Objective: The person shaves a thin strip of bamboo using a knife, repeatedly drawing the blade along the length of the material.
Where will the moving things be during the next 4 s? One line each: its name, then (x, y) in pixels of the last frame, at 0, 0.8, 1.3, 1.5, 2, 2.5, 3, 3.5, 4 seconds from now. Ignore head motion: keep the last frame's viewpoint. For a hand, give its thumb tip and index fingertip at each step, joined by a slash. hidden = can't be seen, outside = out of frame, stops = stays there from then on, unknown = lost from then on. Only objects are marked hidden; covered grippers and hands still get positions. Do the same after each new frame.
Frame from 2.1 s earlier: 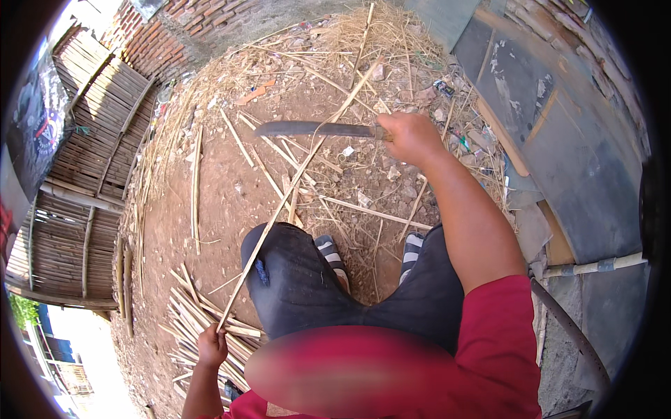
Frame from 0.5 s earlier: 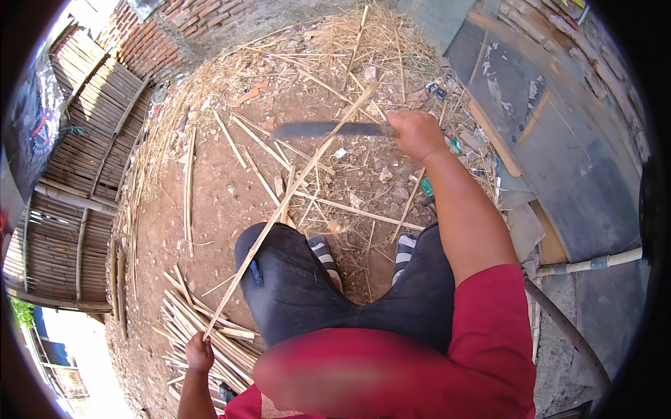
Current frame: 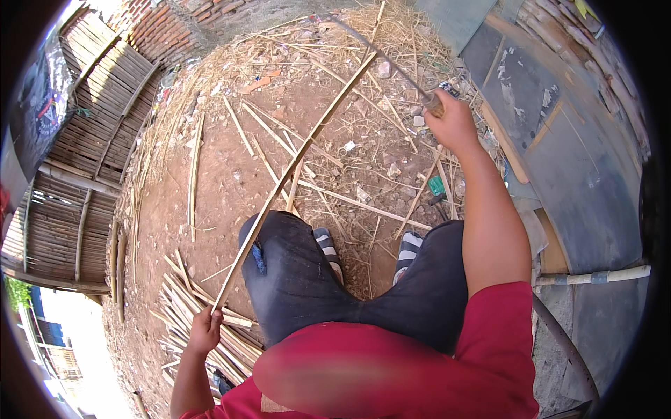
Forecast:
machete with wooden handle: (390, 62) (324, 140) (318, 134) (299, 179) (344, 100) (360, 92) (371, 87) (372, 82) (381, 79)
long thin bamboo strip: (290, 169) (303, 179) (304, 176) (306, 182) (304, 175) (308, 177) stops
left hand: (219, 310)/(220, 318) (236, 319)/(239, 330) (237, 316)/(238, 327) (237, 317)/(235, 325) (234, 314)/(232, 322) (228, 315)/(227, 321) (225, 315)/(223, 320) stops
right hand: (428, 114)/(429, 101) (384, 154)/(380, 146) (375, 152)/(367, 142) (371, 158)/(363, 149) (394, 135)/(392, 125) (405, 130)/(404, 120) (416, 123)/(416, 110) (415, 119)/(417, 113) (423, 119)/(427, 109)

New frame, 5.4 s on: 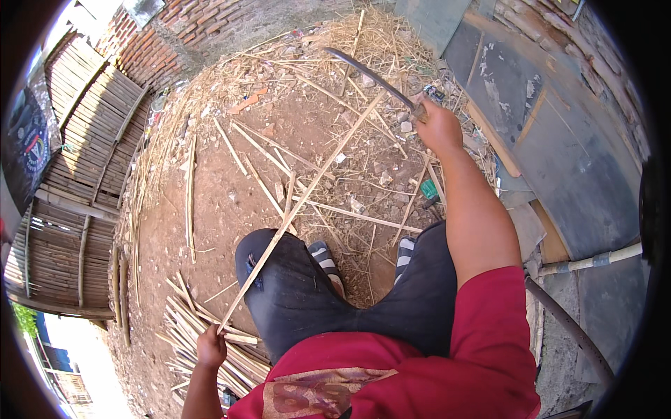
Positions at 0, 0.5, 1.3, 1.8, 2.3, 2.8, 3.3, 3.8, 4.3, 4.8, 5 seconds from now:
machete with wooden handle: (382, 82) (407, 61) (390, 63) (383, 51) (326, 125) (403, 53) (420, 48) (420, 42) (410, 45) (412, 43) (421, 44)
long thin bamboo strip: (302, 200) (302, 190) (300, 195) (292, 193) (298, 188) (295, 190) (302, 190) (300, 185) (301, 180) (302, 179) (302, 185)
right hand: (418, 121)/(421, 115) (424, 116)/(429, 103) (413, 112)/(417, 104) (418, 104)/(421, 90) (403, 110)/(402, 102) (431, 103)/(434, 93) (443, 103)/(449, 93) (445, 97)/(449, 86) (439, 100)/(444, 88) (443, 99)/(447, 84) (446, 100)/(450, 84)

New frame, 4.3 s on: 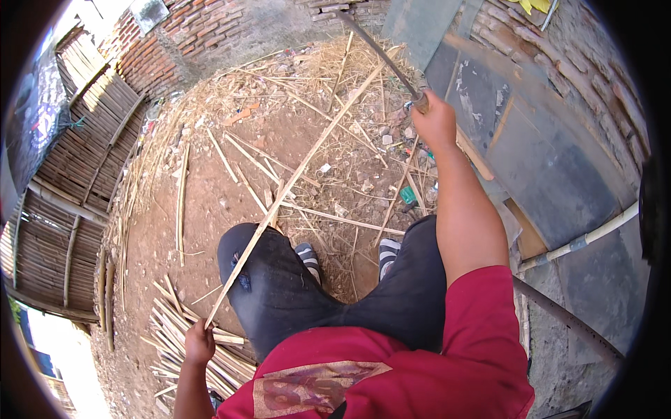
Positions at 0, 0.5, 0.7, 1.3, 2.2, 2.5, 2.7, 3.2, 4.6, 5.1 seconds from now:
machete with wooden handle: (389, 62) (391, 60) (398, 61) (397, 79) (293, 174) (283, 161) (282, 160) (301, 139) (289, 201) (341, 110)
long thin bamboo strip: (292, 180) (293, 180) (293, 186) (296, 175) (286, 141) (270, 134) (279, 136) (306, 134) (310, 200) (310, 192)
left hand: (209, 327)/(209, 324) (208, 327)/(208, 324) (207, 327)/(207, 321) (206, 328)/(205, 323) (249, 270)/(255, 281) (251, 257)/(257, 269) (256, 252)/(261, 264) (268, 248)/(272, 262) (248, 321)/(245, 327) (247, 322)/(243, 321)
right hand: (413, 107)/(417, 97) (416, 107)/(419, 94) (419, 107)/(423, 94) (421, 121)/(424, 108) (357, 162)/(354, 151) (347, 160)/(343, 151) (348, 150)/(345, 143) (358, 150)/(356, 143) (348, 180)/(341, 173) (372, 148)/(371, 141)

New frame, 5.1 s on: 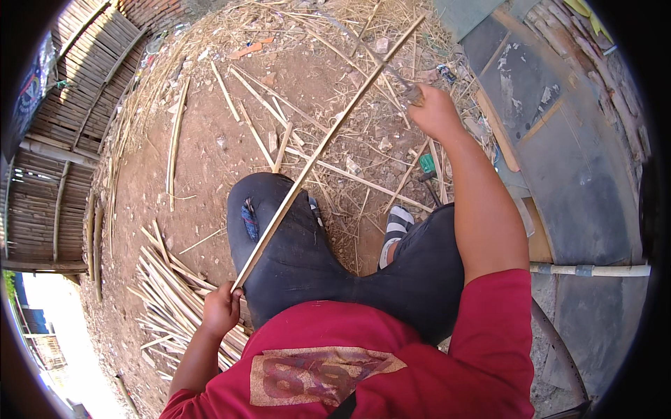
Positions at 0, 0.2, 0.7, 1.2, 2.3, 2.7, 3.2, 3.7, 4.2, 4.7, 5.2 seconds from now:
machete with wooden handle: (377, 59) (331, 87) (309, 146) (325, 120) (314, 126) (324, 113) (311, 127) (355, 69) (353, 78) (294, 173) (295, 140)
long thin bamboo strip: (322, 147) (319, 140) (321, 143) (321, 141) (320, 140) (315, 137) (312, 139) (314, 135) (309, 135) (301, 134) (310, 131)
right hand: (408, 110)/(408, 102) (399, 120)/(394, 110) (389, 129)/(384, 122) (401, 124)/(397, 115) (396, 141)/(385, 125) (386, 158)/(381, 141) (385, 162)/(382, 147) (388, 138)/(390, 127) (378, 143)/(384, 134) (359, 190)/(358, 180) (363, 172)/(356, 156)

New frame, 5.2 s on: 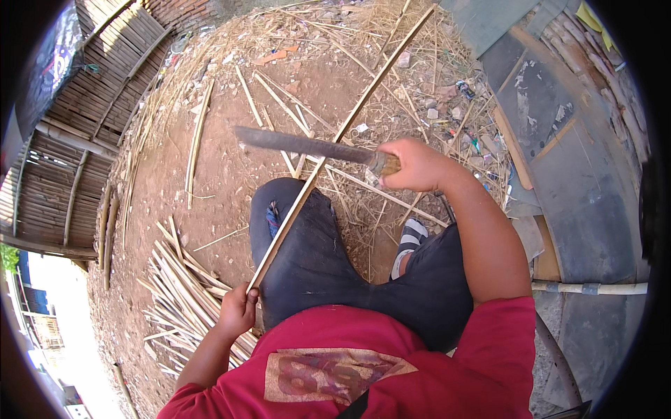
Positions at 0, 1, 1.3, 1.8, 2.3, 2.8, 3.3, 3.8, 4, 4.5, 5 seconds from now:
machete with wooden handle: (323, 148) (335, 129) (419, 43) (351, 119) (324, 141) (345, 116) (368, 107) (364, 92) (346, 130) (399, 76) (390, 80)
long thin bamboo strip: (335, 140) (333, 153) (344, 150) (338, 148) (330, 157) (330, 159) (328, 172) (321, 159) (331, 165) (328, 171) (326, 170)
left hand: (256, 290)/(254, 295) (244, 299)/(243, 296) (241, 302)/(238, 298) (255, 294)/(251, 298) (251, 295)/(250, 300) (250, 292)/(246, 298) (247, 293)/(243, 300) (244, 298)/(242, 303) (240, 293)/(237, 298) (237, 292)/(233, 296) (234, 294)/(230, 297)
right hand: (385, 183)/(380, 168) (400, 139)/(402, 130) (403, 111)/(406, 110) (408, 146)/(410, 135) (400, 147)/(400, 137) (400, 152)/(402, 145) (419, 133)/(419, 125) (416, 129)/(418, 120) (411, 137)/(410, 125) (437, 116)/(442, 111) (437, 117)/(443, 112)

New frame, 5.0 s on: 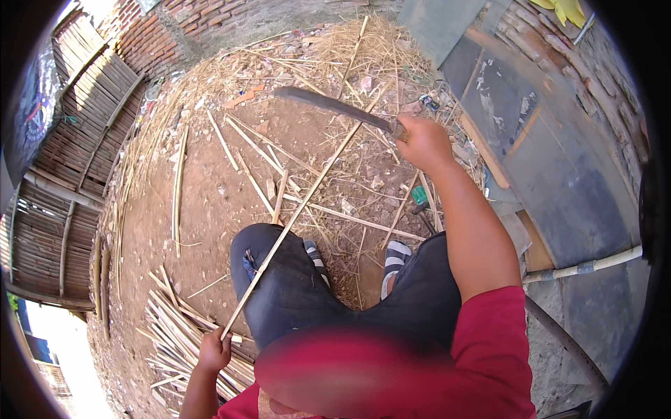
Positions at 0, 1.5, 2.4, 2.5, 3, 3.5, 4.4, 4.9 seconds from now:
machete with wooden handle: (348, 110) (331, 147) (431, 67) (430, 67) (346, 109) (321, 144) (306, 164) (291, 224)
long thin bamboo strip: (302, 205) (304, 198) (314, 200) (304, 195) (305, 192) (300, 198) (309, 200) (312, 197)
left hand: (230, 333)/(227, 336) (227, 331)/(223, 335) (233, 331)/(230, 338) (237, 330)/(235, 340) (245, 319)/(243, 331) (240, 320)/(239, 340) (242, 324)/(235, 330) (244, 327)/(239, 329)
right hand: (398, 138)/(404, 132) (396, 141)/(400, 135) (430, 120)/(438, 107) (426, 123)/(433, 111) (381, 156)/(380, 147) (367, 170)/(366, 163) (370, 177)/(370, 168) (360, 198)/(354, 190)

